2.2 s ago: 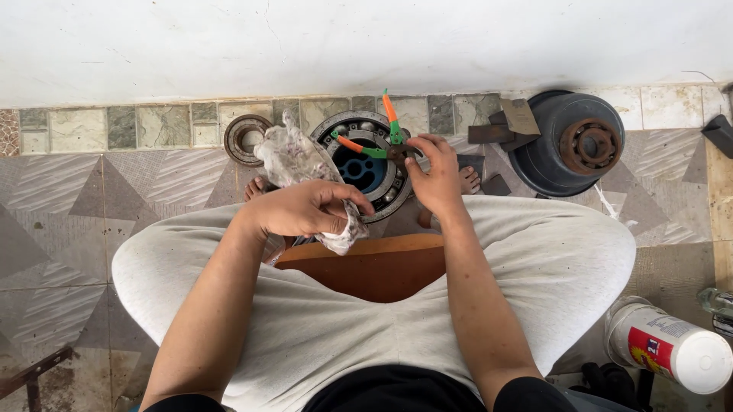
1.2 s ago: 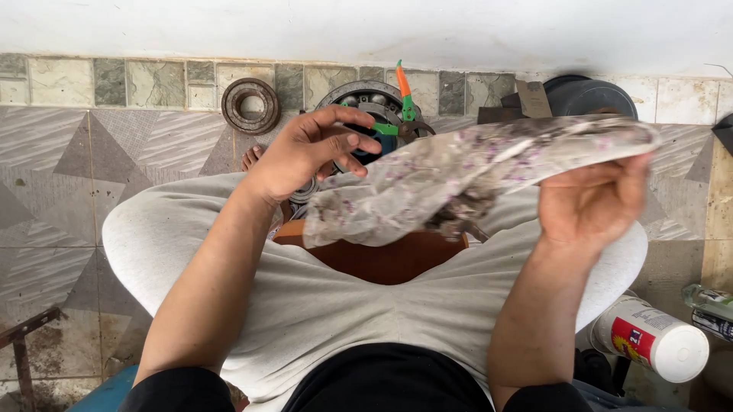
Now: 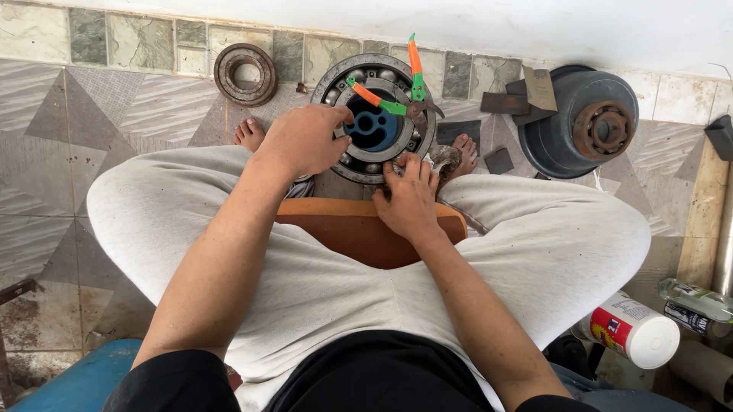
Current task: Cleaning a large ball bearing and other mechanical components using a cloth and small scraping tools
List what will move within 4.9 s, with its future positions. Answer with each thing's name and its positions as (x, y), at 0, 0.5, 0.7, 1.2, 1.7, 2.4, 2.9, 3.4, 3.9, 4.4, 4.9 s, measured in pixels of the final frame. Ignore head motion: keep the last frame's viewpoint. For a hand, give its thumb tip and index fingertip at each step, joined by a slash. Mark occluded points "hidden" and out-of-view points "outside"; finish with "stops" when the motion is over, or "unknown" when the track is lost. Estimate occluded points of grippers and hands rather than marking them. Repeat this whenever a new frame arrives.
stained white patterned cloth: (438, 164) (441, 164) (440, 162) (443, 160) (432, 166) (390, 175) (397, 173) (403, 173) (443, 164) (442, 150) (442, 151)
left hand: (347, 137)/(348, 119) (341, 138)/(343, 120) (338, 139)/(340, 121) (340, 137)/(342, 117) (338, 141)/(342, 121) (378, 149)/(388, 147) (388, 142)/(390, 147) (367, 150)/(364, 145) (345, 149)/(343, 139) (332, 138)/(326, 124) (325, 160)/(307, 97)
right hand: (381, 192)/(387, 170) (392, 187)/(387, 173) (389, 186)/(387, 172) (389, 171)/(388, 173) (382, 171)/(377, 172) (404, 158)/(406, 138) (429, 152)/(421, 148) (419, 163)/(426, 137) (396, 193)/(390, 169) (396, 183)/(391, 173) (386, 181)/(388, 179)

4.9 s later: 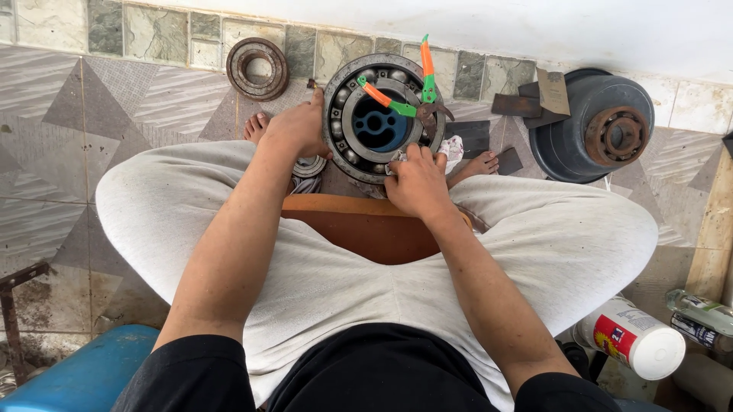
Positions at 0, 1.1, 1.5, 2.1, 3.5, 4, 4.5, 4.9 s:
stained white patterned cloth: (449, 151) (401, 163) (388, 165) (404, 165) (422, 172) (446, 167) (444, 157) (446, 155)
left hand: (332, 156)/(317, 92) (333, 156)/(318, 90) (333, 156)/(317, 91) (332, 155)/(317, 91) (412, 177)/(416, 179) (342, 127)/(341, 118) stops
right hand: (391, 179)/(394, 178) (396, 173)/(395, 174) (379, 177)/(379, 174) (404, 146)/(401, 136) (430, 139)/(431, 133) (401, 187)/(399, 170) (403, 187)/(395, 173) (403, 188)/(394, 175)

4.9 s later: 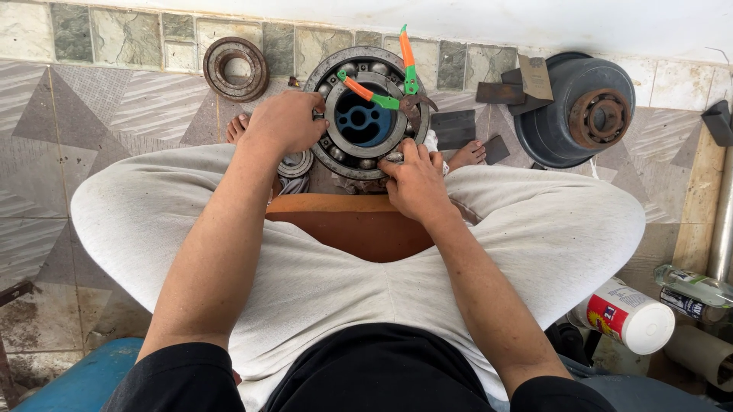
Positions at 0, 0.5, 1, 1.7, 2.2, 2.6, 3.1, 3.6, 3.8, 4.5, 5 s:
stained white patterned cloth: (432, 147) (428, 163) (429, 177) (427, 180) (385, 182) (401, 169) (391, 164) (404, 163) (397, 162) (430, 168) (429, 171)
left hand: (323, 120)/(322, 111) (326, 121)/(324, 113) (327, 121)/(325, 112) (328, 121)/(325, 112) (330, 122)/(326, 113) (385, 171)/(389, 156) (382, 139)/(383, 144) (346, 117)/(347, 114) (342, 128)/(342, 123) (336, 129)/(337, 121) (339, 134)/(340, 125)
right hand: (391, 182)/(382, 169) (381, 192)/(380, 163) (374, 196)/(377, 161) (375, 199)/(370, 164) (384, 178)/(372, 162) (405, 161)/(415, 155) (384, 159)/(399, 165) (402, 172)/(401, 163) (386, 187)/(386, 164) (384, 185)/(388, 161) (380, 194)/(384, 160)

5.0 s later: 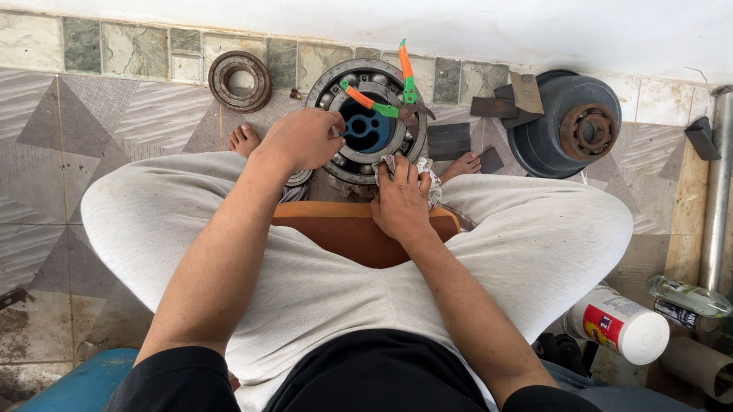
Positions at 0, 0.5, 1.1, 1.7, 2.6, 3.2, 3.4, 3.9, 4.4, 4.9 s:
stained white patterned cloth: (426, 177) (393, 174) (389, 170) (429, 158) (387, 163) (389, 169) (390, 168) (424, 175) (388, 160) (385, 177)
left hand: (340, 140)/(341, 133) (344, 139)/(347, 133) (339, 142)/(339, 137) (335, 138)/(335, 132) (334, 140)/(335, 131) (329, 127)/(328, 112) (329, 130)/(326, 115) (326, 131)/(325, 120) (332, 129)/(331, 118) (342, 137)/(341, 124)
right hand: (379, 200)/(383, 167) (384, 198)/(379, 176) (387, 193)/(381, 177) (392, 185)/(389, 177) (390, 172)/(380, 166) (388, 194)/(383, 170) (384, 195)/(382, 168) (381, 189)/(386, 175) (386, 175)/(381, 163) (385, 167)/(377, 157)

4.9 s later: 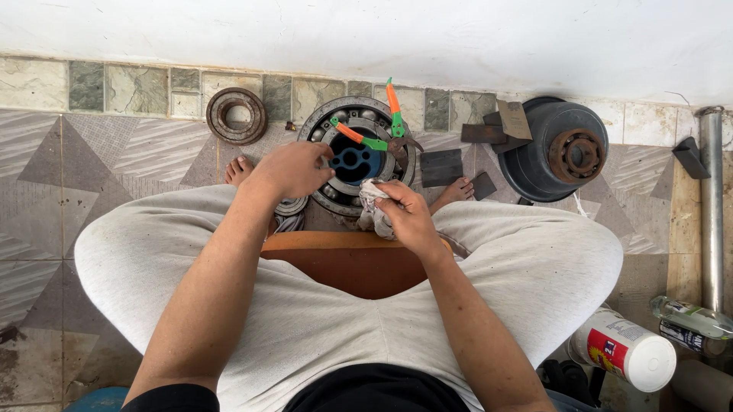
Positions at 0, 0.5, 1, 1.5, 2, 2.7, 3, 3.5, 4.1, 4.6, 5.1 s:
stained white patterned cloth: (376, 208) (382, 199) (388, 200) (395, 203) (425, 203) (427, 197) (433, 195) (396, 189) (427, 199) (440, 194) (427, 193)
left hand: (332, 171)/(332, 158) (362, 183)/(355, 188) (380, 188)/(370, 203) (335, 179)/(333, 172) (334, 178)/(331, 172) (336, 180)/(335, 174) (333, 177)/(333, 173) stops
right hand: (376, 198)/(368, 189) (397, 178)/(393, 180) (397, 184)/(390, 168) (394, 217)/(390, 196) (361, 225)/(375, 200) (370, 219)/(370, 208) (378, 204)/(376, 200) (392, 193)/(389, 189) (377, 218)/(375, 202) (392, 209)/(389, 193) (379, 217)/(375, 206)

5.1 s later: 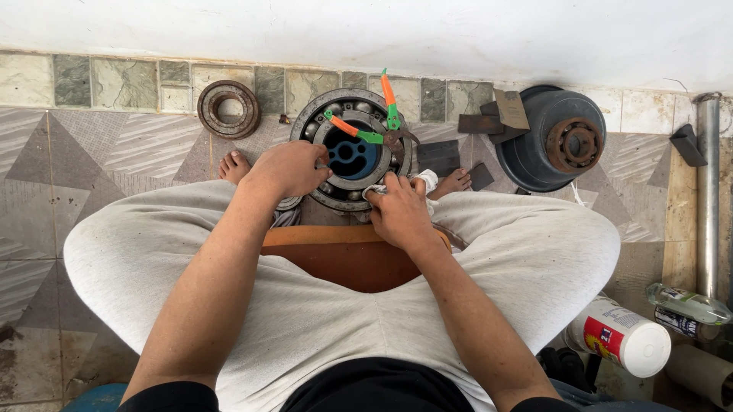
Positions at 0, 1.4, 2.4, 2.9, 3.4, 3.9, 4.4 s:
stained white patterned cloth: (424, 185) (408, 206) (406, 200) (411, 197) (412, 197) (405, 202) (400, 203)
left hand: (327, 170)/(326, 162) (326, 167)/(324, 160) (323, 171)/(320, 164) (326, 167)/(325, 160) (323, 165)/(322, 157) (323, 164)/(322, 157) (304, 158)/(296, 151)
right hand: (376, 210)/(371, 200) (352, 238)/(362, 202) (357, 229)/(351, 203) (362, 227)/(348, 200) (365, 225)/(353, 199) (354, 232)/(344, 194) (349, 228)/(338, 191)

